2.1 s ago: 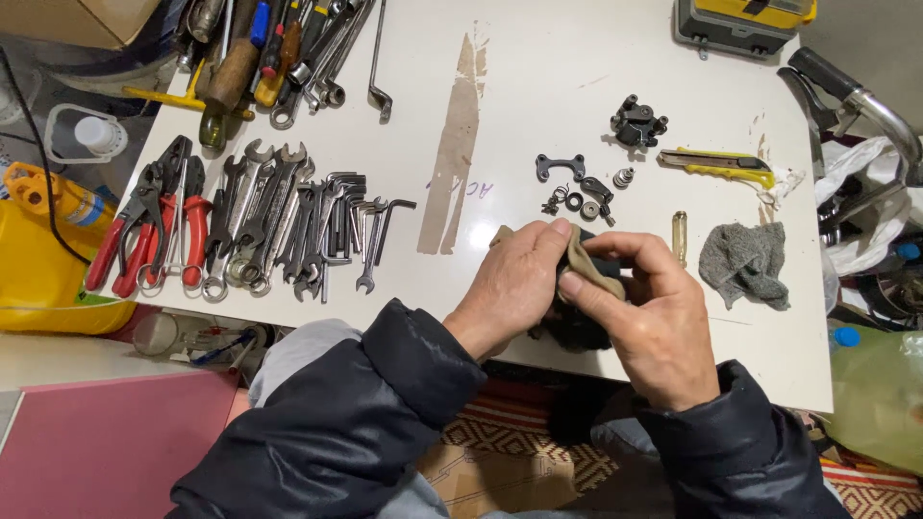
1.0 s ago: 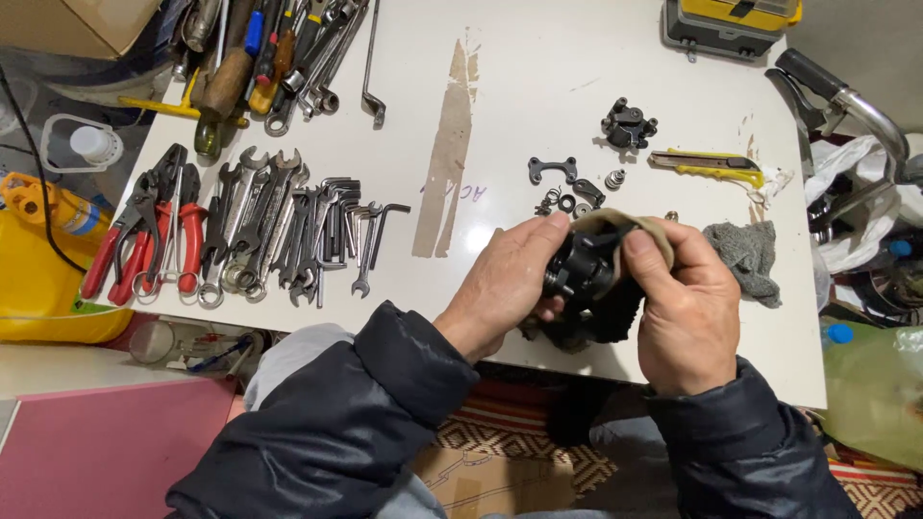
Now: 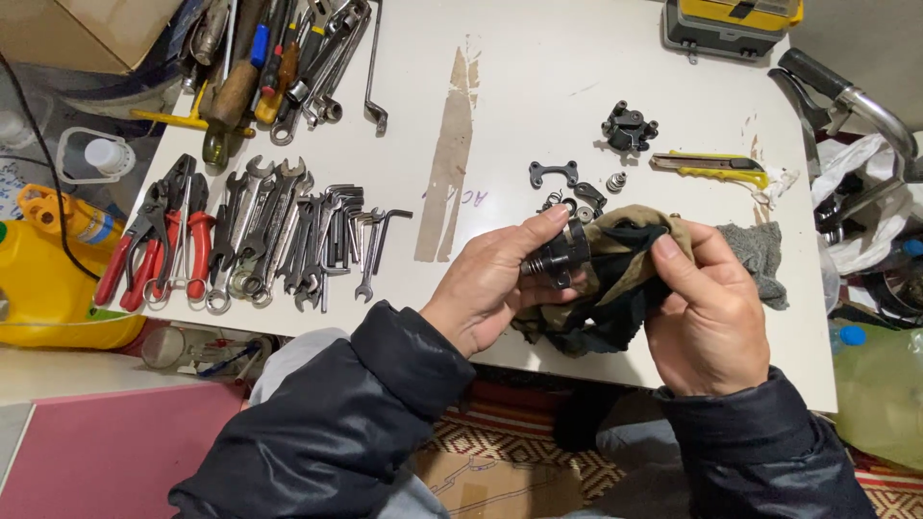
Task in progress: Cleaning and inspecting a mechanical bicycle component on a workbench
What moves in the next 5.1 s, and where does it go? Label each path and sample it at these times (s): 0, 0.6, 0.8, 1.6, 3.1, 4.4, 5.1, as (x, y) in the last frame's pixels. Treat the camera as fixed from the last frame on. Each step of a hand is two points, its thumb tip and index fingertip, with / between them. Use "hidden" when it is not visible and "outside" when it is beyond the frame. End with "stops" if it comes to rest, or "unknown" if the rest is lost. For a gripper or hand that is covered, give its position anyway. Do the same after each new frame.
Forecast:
black brake caliper half with round bore: (560, 252) (543, 235) (541, 225) (559, 234) (557, 246) (582, 235) (576, 239)
tan and black patterned cloth: (606, 281) (599, 282) (595, 282) (568, 304) (601, 288) (576, 312) (580, 323)
left hand: (564, 210)/(576, 235) (537, 205)/(548, 215) (527, 199)/(537, 208) (546, 220)/(556, 237) (549, 207)/(556, 226) (580, 243)/(572, 216) (585, 252)/(581, 217)
right hand: (663, 246)/(659, 225) (661, 245)/(659, 231) (660, 247)/(655, 232) (563, 294)/(565, 251) (630, 261)/(656, 233) (601, 281)/(598, 263) (608, 295)/(592, 266)

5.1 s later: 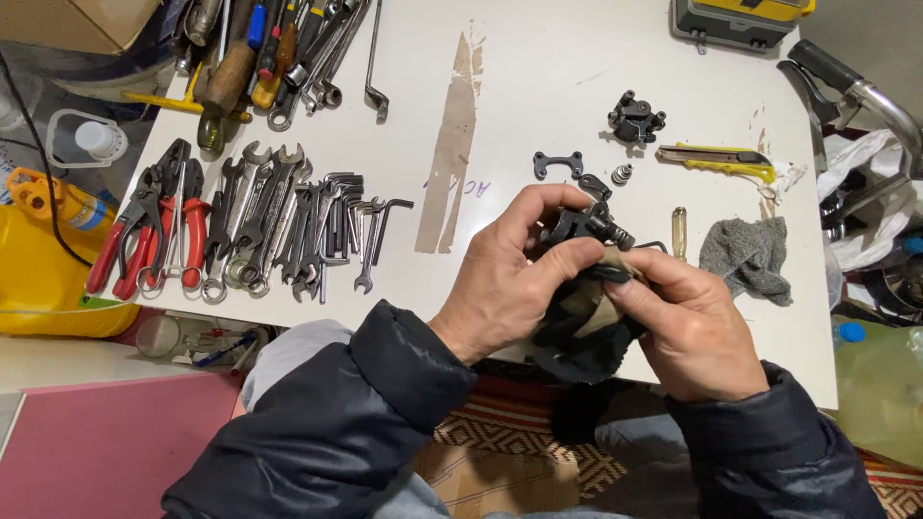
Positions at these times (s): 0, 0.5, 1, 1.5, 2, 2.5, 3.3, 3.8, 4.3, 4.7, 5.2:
black brake caliper half with round bore: (584, 231) (580, 261) (590, 234) (567, 243) (585, 234) (577, 234) (576, 263) (587, 269) (555, 248) (558, 260) (560, 270)
tan and black patterned cloth: (584, 317) (586, 306) (584, 320) (572, 307) (577, 311) (574, 309) (589, 325) (601, 340) (642, 280) (574, 302) (575, 305)
left hand: (593, 244)/(589, 207) (579, 217)/(581, 248) (595, 250)/(592, 209) (566, 200)/(563, 216) (588, 252)/(589, 191) (580, 218)/(569, 229) (589, 237)/(565, 265) (603, 250)/(596, 249) (553, 190)/(571, 217) (558, 201)/(566, 264) (562, 213)/(562, 275)
right hand: (614, 288)/(598, 259) (631, 286)/(589, 264) (614, 292)/(598, 268) (595, 285)/(588, 259) (608, 282)/(601, 232) (598, 286)/(589, 251) (605, 294)/(599, 280) (628, 295)/(616, 263) (685, 249)/(700, 219) (587, 290)/(570, 263) (616, 297)/(565, 278)

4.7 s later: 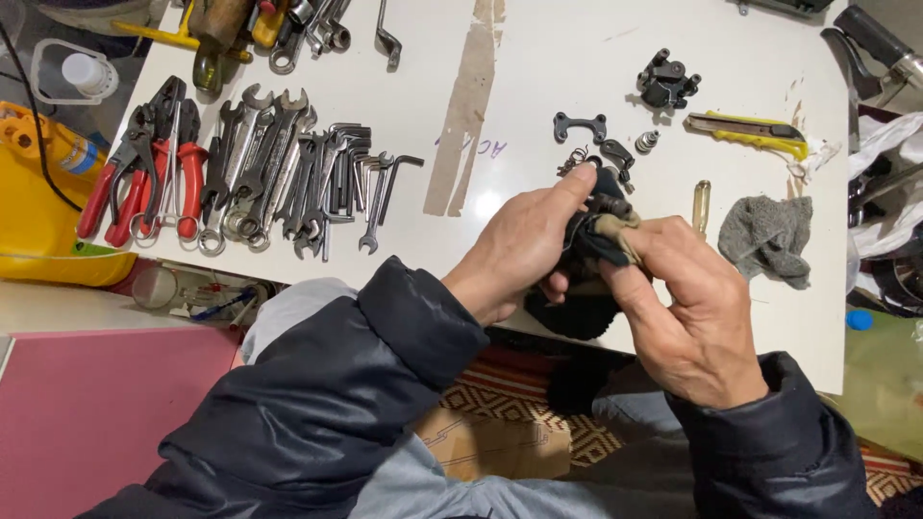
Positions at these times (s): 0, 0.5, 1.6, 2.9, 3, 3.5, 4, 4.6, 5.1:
black brake caliper half with round bore: (584, 228) (584, 239) (575, 205) (556, 183) (558, 183) (573, 193) (578, 198) (578, 198) (592, 191)
tan and black patterned cloth: (588, 274) (589, 278) (651, 250) (587, 290) stops
left hand: (590, 163)/(591, 232) (592, 177)/(585, 244) (571, 141)/(603, 202) (542, 120)/(575, 176) (544, 120)/(574, 180) (560, 131)/(588, 190) (565, 142)/(593, 197) (572, 142)/(594, 200) (552, 116)/(578, 182)
right hand: (613, 261)/(598, 231) (640, 270)/(589, 248) (700, 238)/(693, 204) (549, 228)/(574, 161) (548, 225)/(571, 162) (565, 226)/(593, 168) (570, 227)/(593, 174) (568, 228)/(592, 173) (581, 223)/(606, 166)

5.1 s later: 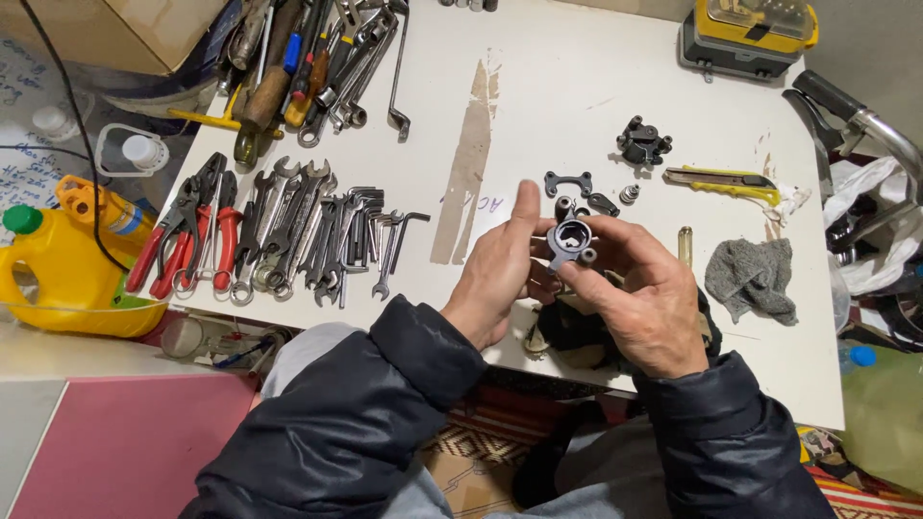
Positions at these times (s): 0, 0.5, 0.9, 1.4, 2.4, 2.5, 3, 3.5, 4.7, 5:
black brake caliper half with round bore: (570, 238) (554, 243) (545, 247) (547, 253) (544, 256) (544, 257) (547, 263) (547, 262) (528, 234) (527, 232)
left hand: (529, 179)/(560, 231) (569, 201)/(574, 231) (549, 206)/(564, 227) (554, 212)/(574, 219) (549, 215)/(574, 230) (550, 217)/(577, 230) (553, 226)/(576, 236) (549, 223)/(568, 233) (529, 211)/(527, 205) (535, 201)/(524, 200)
right hand: (562, 266)/(580, 217) (546, 274)/(582, 212) (563, 273)/(575, 224) (559, 277)/(570, 233) (563, 276)/(572, 242) (560, 278)/(570, 242) (563, 280)/(572, 241) (559, 282)/(568, 241) (684, 193)/(677, 222) (675, 203)/(677, 202)

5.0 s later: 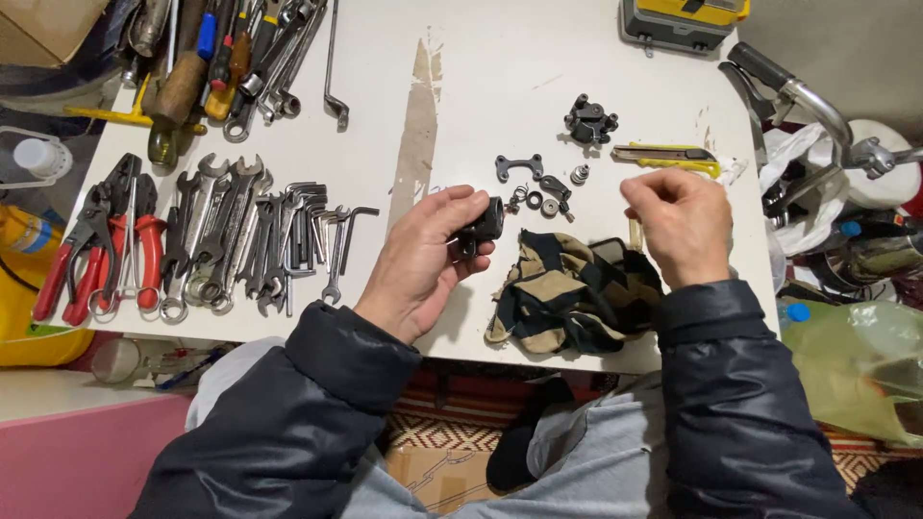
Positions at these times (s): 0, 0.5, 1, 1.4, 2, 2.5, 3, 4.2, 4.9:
black brake caliper half with round bore: (479, 225) (458, 201) (441, 157) (429, 139) (420, 154) stops
tan and black patterned cloth: (573, 294) (573, 294) (573, 294) (573, 294) (573, 294) (557, 291) (571, 295) (602, 277) (580, 292)
black curved mounting bracket: (518, 163) (518, 163) (518, 163) (518, 163) (518, 163) (527, 154) (540, 153) (575, 231) (543, 237)
left hand: (484, 193)/(474, 191) (447, 225)/(457, 189) (431, 184)/(436, 152) (422, 168)/(421, 145) (490, 174)/(500, 171) (503, 173)/(500, 174) (507, 165)/(503, 173) (549, 244)/(549, 233) (550, 246)/(551, 224)
right hand: (625, 185)/(627, 183) (597, 181)/(608, 166) (589, 176)/(598, 158) (581, 173)/(588, 160) (556, 235)/(574, 214) (549, 290)/(551, 287) (586, 270)/(572, 258) (683, 201)/(678, 194) (587, 245)/(589, 221)

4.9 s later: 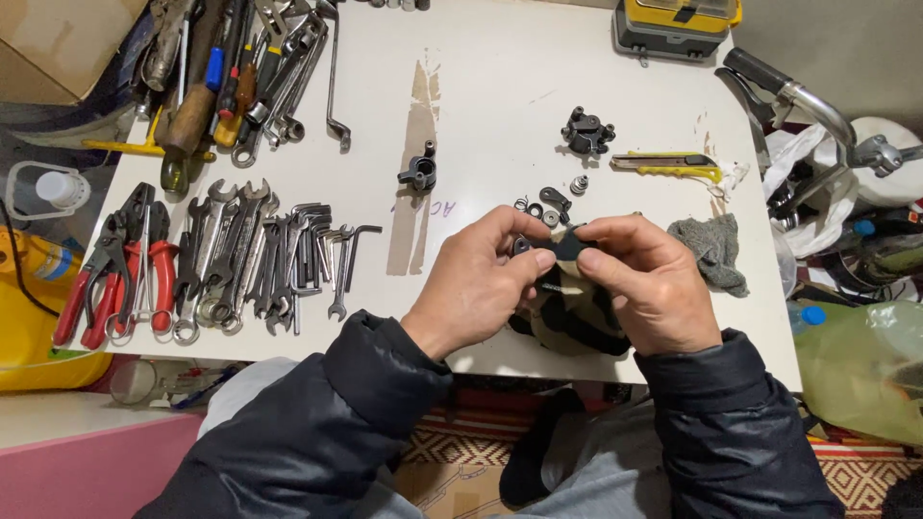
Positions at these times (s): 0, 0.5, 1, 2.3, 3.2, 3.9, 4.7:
tan and black patterned cloth: (577, 300) (579, 298) (582, 291) (579, 290) (591, 292) (589, 298) (594, 291)
black curved mounting bracket: (531, 248) (539, 260) (562, 265) (541, 250) (588, 275) (590, 273) (598, 273)
left hand: (545, 256)/(547, 233) (562, 267)/(557, 239) (562, 262)/(557, 247) (547, 254)/(548, 245) (566, 267)/(566, 261) (574, 265)/(572, 260) (586, 266)/(579, 273)
right hand: (583, 253)/(584, 229) (583, 245)/(590, 218) (599, 228)/(596, 225) (578, 264)/(582, 241) (624, 235)/(614, 225) (634, 242)/(623, 231) (633, 222)/(617, 215)

